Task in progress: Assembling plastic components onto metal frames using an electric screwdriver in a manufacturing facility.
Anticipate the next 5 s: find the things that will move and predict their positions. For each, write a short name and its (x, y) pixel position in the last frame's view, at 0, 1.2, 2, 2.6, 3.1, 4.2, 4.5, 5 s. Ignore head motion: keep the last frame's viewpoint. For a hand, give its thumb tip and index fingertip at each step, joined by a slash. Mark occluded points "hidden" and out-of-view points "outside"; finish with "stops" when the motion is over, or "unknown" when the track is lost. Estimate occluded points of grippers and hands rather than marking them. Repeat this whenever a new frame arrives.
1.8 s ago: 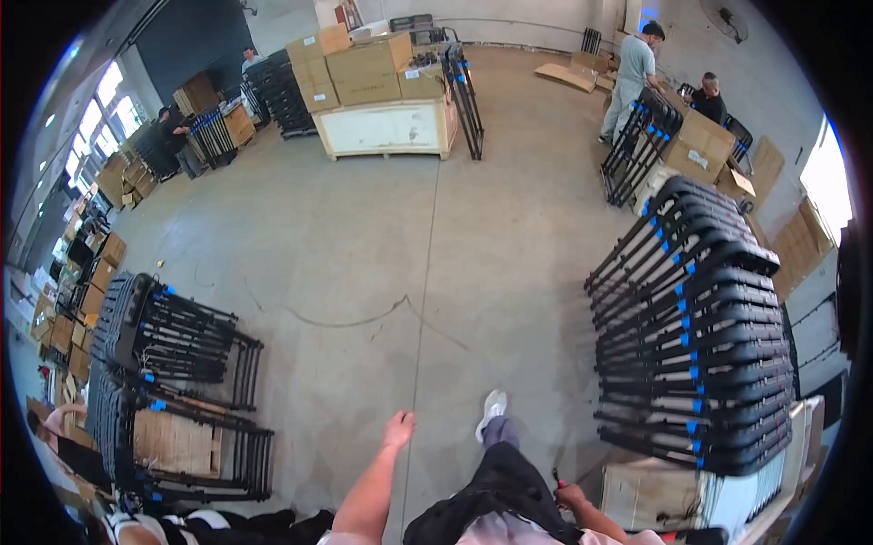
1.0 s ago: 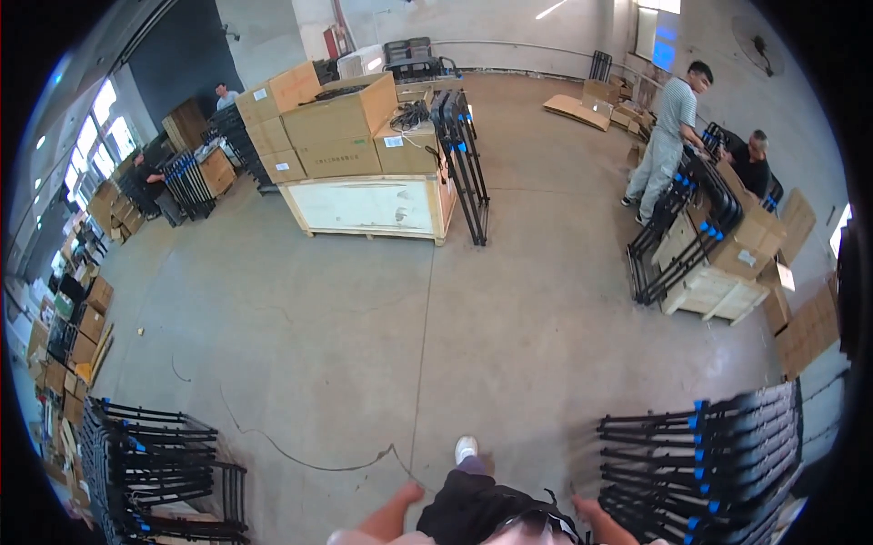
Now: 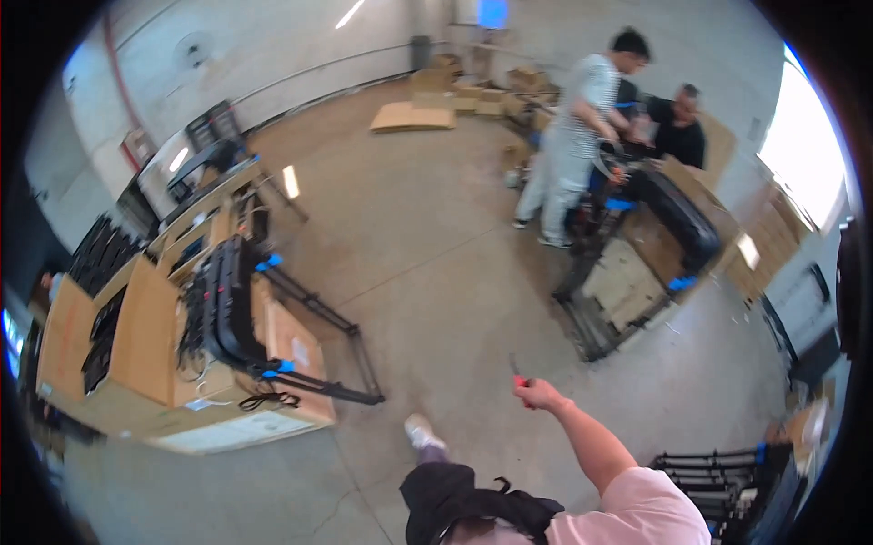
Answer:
red-handled pliers: (520, 381) (416, 187) (273, 196) (250, 212) stops
black metal frame with blue clips: hidden (276, 168) (276, 168) (276, 168) (276, 168) (277, 152) (272, 157) (232, 171)
left hand: (428, 500)/(424, 504) (374, 333)/(376, 344) (346, 289)/(349, 290) (360, 238)/(363, 245) (317, 243)/(319, 248) (273, 127)/(270, 132) (273, 135)/(271, 140) (252, 162)/(255, 165)
right hand: (516, 390)/(527, 402) (419, 197)/(426, 198) (282, 202)/(285, 201) (260, 207)/(257, 211) (309, 177)/(312, 180) (292, 178)/(293, 181) (278, 170)/(278, 174) (276, 119)/(276, 124)

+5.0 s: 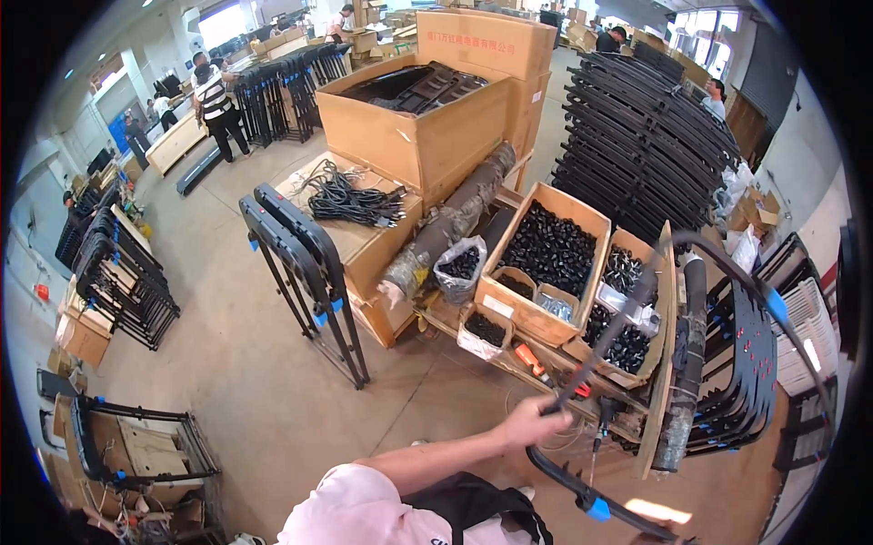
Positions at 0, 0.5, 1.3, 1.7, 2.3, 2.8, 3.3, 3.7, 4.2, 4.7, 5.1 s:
black metal frame with blue clips: (682, 395) (617, 319) (556, 326) (558, 329) (555, 333) (565, 322) stops
black power screwdriver with hose: (604, 416) (604, 416) (604, 416) (604, 416) (592, 414) (593, 434) (712, 441) (710, 440) stops
left hand: (569, 418)/(562, 421) (429, 284)/(427, 290) (398, 256)/(390, 252) (397, 253)/(387, 248) (389, 260)/(377, 246) (448, 252)/(448, 247) (699, 393)/(700, 395) (728, 432)/(720, 437) (716, 433)/(712, 436) (712, 437)/(706, 441) (719, 441)/(713, 446)
right hand: (686, 537)/(676, 532) (724, 455)/(716, 455) (628, 412)/(626, 412) (610, 427)/(610, 422) (581, 422)/(596, 424) (586, 446)/(595, 447) (699, 451)/(689, 465) (700, 443)/(692, 460) (697, 444)/(695, 451) (688, 446)/(682, 452) (688, 448)/(685, 451)

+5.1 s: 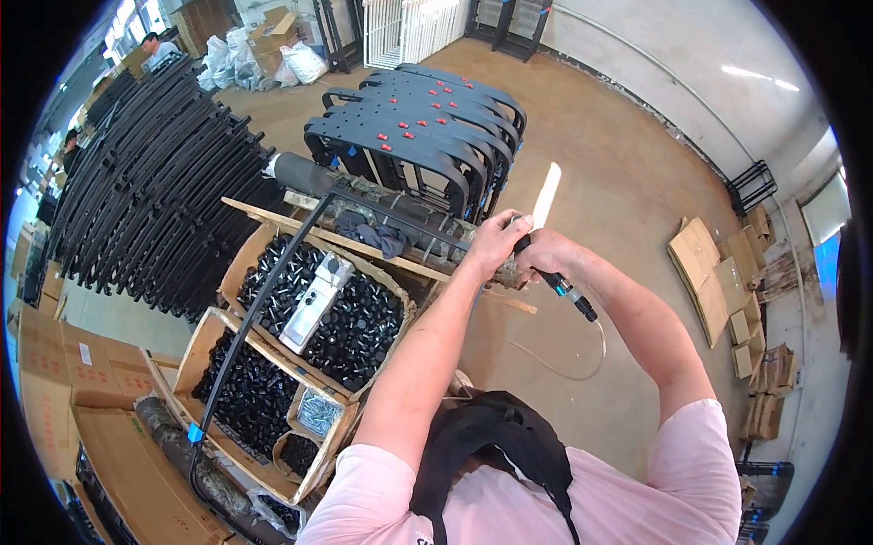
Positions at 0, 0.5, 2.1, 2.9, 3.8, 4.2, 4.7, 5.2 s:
black power screwdriver with hose: (525, 245) (402, 170) (334, 158) (232, 261) (229, 297) (233, 303) (234, 298) (227, 294)
left hand: (531, 221)/(531, 225) (389, 144)/(396, 155) (317, 136)/(326, 145) (204, 245)/(215, 248) (199, 291)/(211, 288) (207, 293)/(216, 289) (206, 289)/(219, 287) (200, 285)/(213, 285)
right hand: (522, 268)/(523, 269) (393, 188)/(410, 195) (334, 173)/(336, 174) (227, 282)/(241, 278) (230, 317)/(248, 307) (233, 321)/(249, 313) stops

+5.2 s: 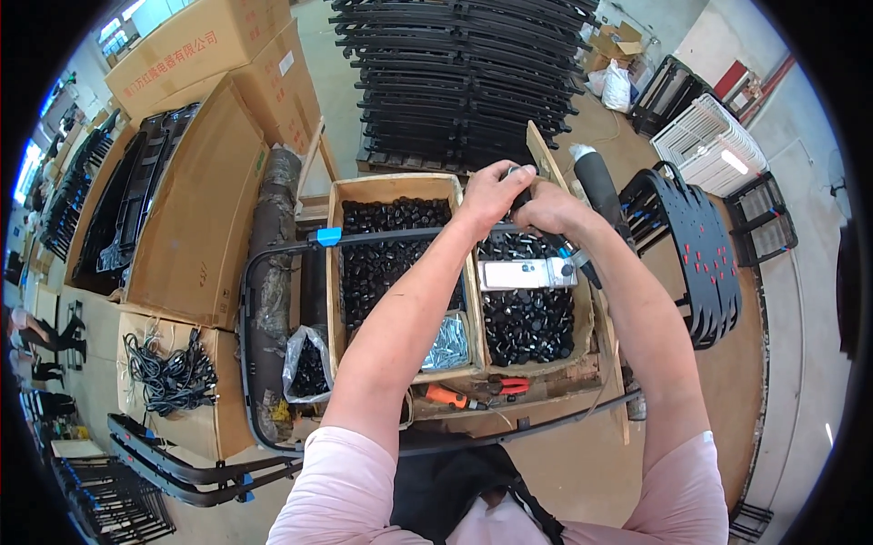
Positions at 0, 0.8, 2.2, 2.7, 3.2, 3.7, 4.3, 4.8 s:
black power screwdriver with hose: (522, 199) (547, 441) (536, 437) (552, 438) (469, 412) (347, 319) (348, 313) (342, 304)
left hand: (532, 173)/(532, 184) (557, 422)/(554, 419) (547, 428)/(547, 423) (562, 433)/(557, 426) (455, 390)/(441, 381) (339, 292)/(339, 307) (338, 285)/(335, 301) (337, 280)/(328, 294)
right hand: (524, 227)/(530, 229) (545, 461)/(554, 449) (534, 456)/(536, 441) (547, 458)/(542, 439) (470, 432)/(469, 384) (353, 343)/(347, 301) (349, 335)/(352, 295) (342, 331)/(349, 282)

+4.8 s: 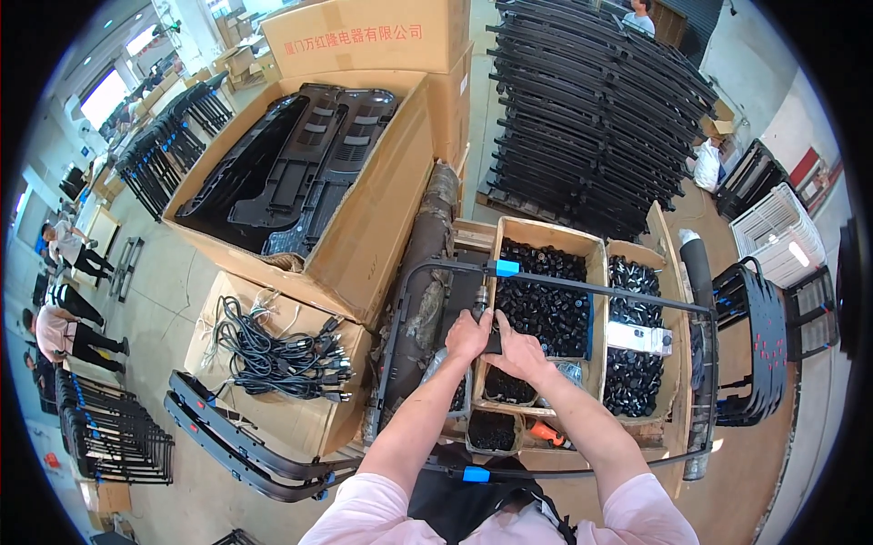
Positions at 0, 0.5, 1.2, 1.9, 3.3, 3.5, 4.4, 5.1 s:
black power screwdriver with hose: (490, 334) (487, 337) (492, 346) (502, 345) (508, 333) (508, 335) (513, 477) (455, 511)
left hand: (491, 310)/(471, 320) (496, 314)/(465, 317) (498, 326)/(473, 329) (506, 325)/(480, 324) (514, 317)/(487, 313) (514, 319)/(487, 314) (518, 464)/(502, 459) (454, 495)/(448, 496)
right hand: (487, 358)/(503, 315) (487, 360)/(495, 332) (496, 372)/(506, 343) (506, 367)/(517, 338) (509, 363)/(513, 334) (509, 362)/(514, 335) (512, 501)/(524, 472) (460, 531)/(468, 506)

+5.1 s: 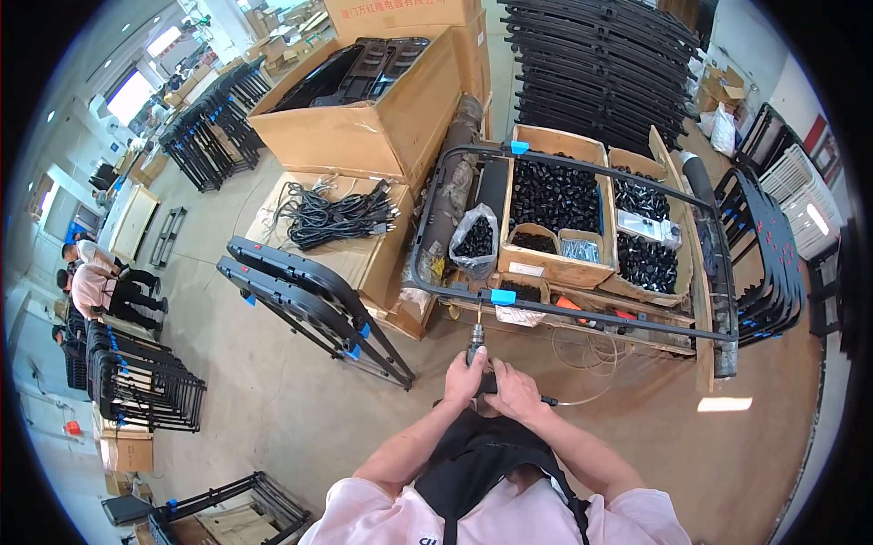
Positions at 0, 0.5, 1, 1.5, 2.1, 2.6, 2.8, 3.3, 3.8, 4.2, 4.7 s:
black power screwdriver with hose: (484, 373) (483, 368) (483, 363) (479, 366) (478, 378) (490, 375) (493, 372) (493, 365) (493, 372) (492, 380) (602, 389)
left hand: (483, 349)/(477, 363) (481, 344)/(473, 357) (483, 337)/(473, 350) (480, 341)/(471, 352) (480, 353)/(475, 366) (493, 348)/(485, 358) (496, 346)/(486, 356) (497, 340)/(485, 350) (499, 346)/(489, 356) (494, 365)/(490, 374) (570, 365)/(568, 363)
right hand: (489, 397)/(497, 364) (485, 393)/(495, 358) (485, 386)/(497, 348) (481, 387)/(487, 367) (485, 400)/(492, 378) (497, 394)/(508, 369) (498, 392)/(509, 362) (497, 387)/(509, 356) (500, 394)/(505, 372) (501, 406)/(501, 383) (593, 406)/(606, 393)

